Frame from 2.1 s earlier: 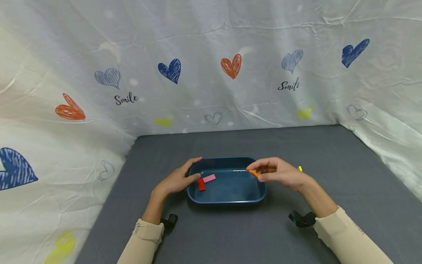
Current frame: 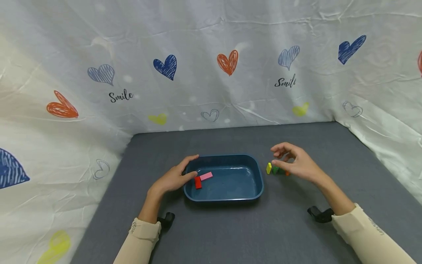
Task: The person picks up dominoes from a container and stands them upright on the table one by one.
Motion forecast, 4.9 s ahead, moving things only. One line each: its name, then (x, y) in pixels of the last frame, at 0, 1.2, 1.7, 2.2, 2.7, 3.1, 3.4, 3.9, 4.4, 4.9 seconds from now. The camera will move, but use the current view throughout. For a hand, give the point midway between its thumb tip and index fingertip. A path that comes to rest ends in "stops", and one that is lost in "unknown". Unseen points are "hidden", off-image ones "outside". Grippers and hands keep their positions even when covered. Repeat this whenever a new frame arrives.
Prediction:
pink domino: (206, 176) (207, 181) (206, 188) hidden hidden hidden (203, 198) (220, 192) (273, 157) (311, 156)
right hand: (271, 158) (204, 184) (204, 187) (200, 195) (202, 195) (201, 194) (202, 193) (218, 187) (272, 157) (308, 156)

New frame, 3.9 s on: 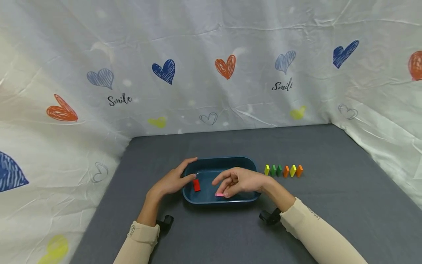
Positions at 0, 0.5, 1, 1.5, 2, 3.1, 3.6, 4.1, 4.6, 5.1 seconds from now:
green domino: (274, 170) (274, 170) (274, 170) (274, 170) (274, 170) (274, 170) (274, 170) (274, 170) (264, 165) (260, 165)
pink domino: (220, 194) (272, 159) (309, 157) (308, 169) (307, 170) (303, 172) stops
right hand: (218, 189) (271, 158) (306, 157) (306, 168) (305, 169) (289, 154) (280, 168) (269, 177) (267, 170) (259, 173)

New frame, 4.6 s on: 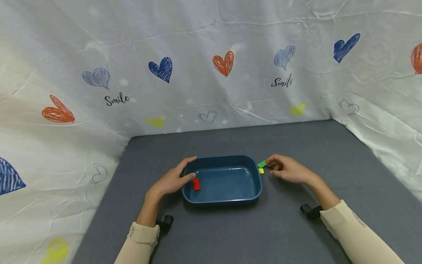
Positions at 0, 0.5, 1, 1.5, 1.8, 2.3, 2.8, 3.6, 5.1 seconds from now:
green domino: (262, 164) (260, 164) (260, 162) (260, 161) (260, 161) (260, 161) (261, 161) (273, 171) (274, 172)
right hand: (267, 168) (259, 171) (254, 171) (265, 170) (266, 173) (268, 170) (258, 161) (272, 172) (280, 163)

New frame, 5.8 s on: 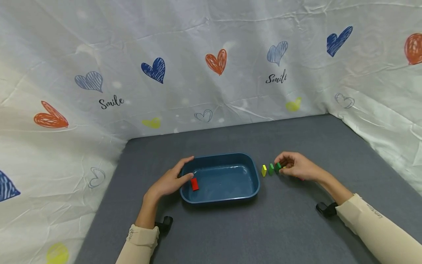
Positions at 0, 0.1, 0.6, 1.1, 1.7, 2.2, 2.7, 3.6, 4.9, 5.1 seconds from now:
yellow domino: (289, 170) (289, 170) (289, 170) (289, 170) (289, 170) (289, 170) (291, 172) (301, 159) (293, 167) (293, 167)
orange domino: (307, 176) (307, 176) (307, 176) (307, 176) (307, 176) (307, 176) (307, 176) (307, 176) (307, 176) (319, 180)
right hand: (276, 169) (276, 168) (282, 159) (282, 159) (280, 160) (282, 165) (286, 167) (299, 162) (296, 169) (304, 179)

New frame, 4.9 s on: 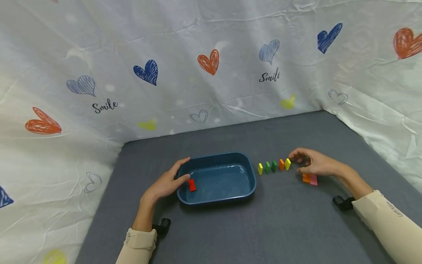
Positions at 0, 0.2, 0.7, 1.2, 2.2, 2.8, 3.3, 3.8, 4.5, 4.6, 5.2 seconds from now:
orange domino: (306, 178) (306, 176) (310, 172) (299, 159) (293, 163) stops
pink domino: (313, 180) (313, 180) (313, 180) (313, 180) (322, 178) (303, 161) stops
red domino: (192, 185) (192, 185) (192, 185) (192, 185) (192, 185) (192, 185) (192, 185) (191, 185) (191, 185) (190, 188) (200, 192)
right hand: (292, 167) (299, 176) (303, 175) (298, 161) (312, 176) (302, 161) (301, 162) (255, 152) (190, 181) (188, 184) (190, 198)

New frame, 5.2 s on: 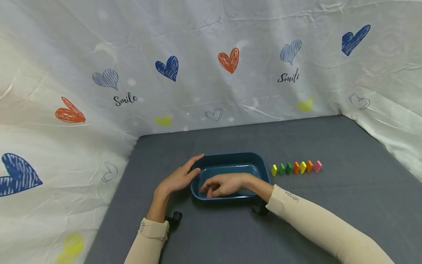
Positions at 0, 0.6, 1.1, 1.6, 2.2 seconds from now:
red domino: (214, 189) (226, 194) (229, 195) (257, 173) (331, 159)
right hand: (203, 195) (220, 189) (226, 193) (256, 174) (329, 157)

